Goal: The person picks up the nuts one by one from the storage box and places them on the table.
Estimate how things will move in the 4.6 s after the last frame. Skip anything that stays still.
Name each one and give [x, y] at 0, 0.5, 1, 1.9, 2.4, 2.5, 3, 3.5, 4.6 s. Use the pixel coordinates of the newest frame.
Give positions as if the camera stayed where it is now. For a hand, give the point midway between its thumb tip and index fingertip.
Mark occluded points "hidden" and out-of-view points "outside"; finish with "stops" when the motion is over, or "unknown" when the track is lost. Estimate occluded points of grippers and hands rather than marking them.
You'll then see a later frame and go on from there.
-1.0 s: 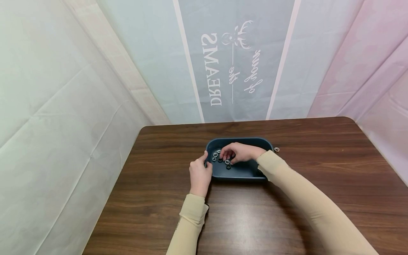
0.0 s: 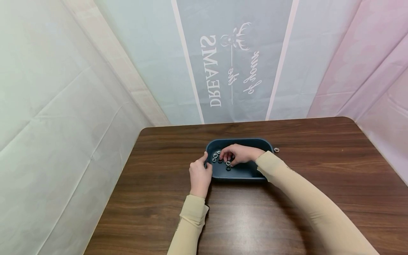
silver hex nut: [228, 164] [228, 163] [228, 160] [229, 157] [230, 153] [230, 153] [234, 150] [237, 149] [249, 146]
right hand: [228, 163] [228, 163] [228, 160] [228, 157] [230, 154] [230, 152] [233, 150] [237, 148] [249, 145]

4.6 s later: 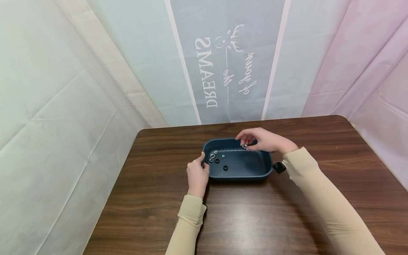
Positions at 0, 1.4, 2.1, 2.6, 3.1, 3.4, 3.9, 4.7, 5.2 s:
silver hex nut: [245, 146] [266, 147] [275, 148] [278, 152] [276, 155] stops
right hand: [245, 145] [267, 145] [278, 146] [280, 150] [278, 153] stops

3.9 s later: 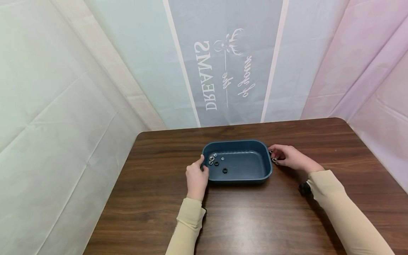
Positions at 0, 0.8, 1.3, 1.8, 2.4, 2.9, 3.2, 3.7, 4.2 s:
right hand: [277, 158] [276, 157] [277, 158] [278, 155] [276, 152] [270, 148] [264, 147] [250, 145] [238, 145]

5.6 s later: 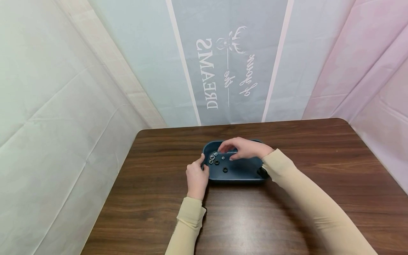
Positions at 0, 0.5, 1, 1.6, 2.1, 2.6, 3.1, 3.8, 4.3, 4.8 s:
right hand: [227, 157] [227, 159] [227, 164] stops

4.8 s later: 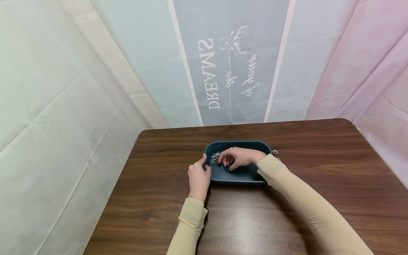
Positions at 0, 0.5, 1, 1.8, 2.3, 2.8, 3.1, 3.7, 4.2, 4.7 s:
black hex nut: [227, 169] [227, 167] [228, 164] [229, 159] [233, 155] [240, 154] [247, 155] [254, 153] [263, 153] [276, 155]
right hand: [227, 167] [228, 166] [228, 163] [230, 158] [233, 154] [240, 154] [247, 153] [255, 151] [265, 151] [280, 154]

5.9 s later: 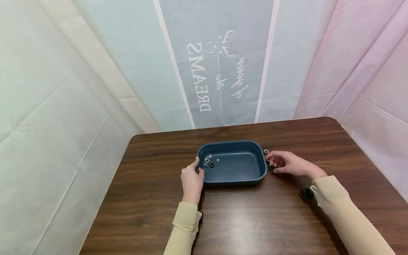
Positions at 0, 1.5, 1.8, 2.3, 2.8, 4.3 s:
right hand: [274, 166] [274, 167] [274, 168] [274, 167] [276, 165] [260, 151]

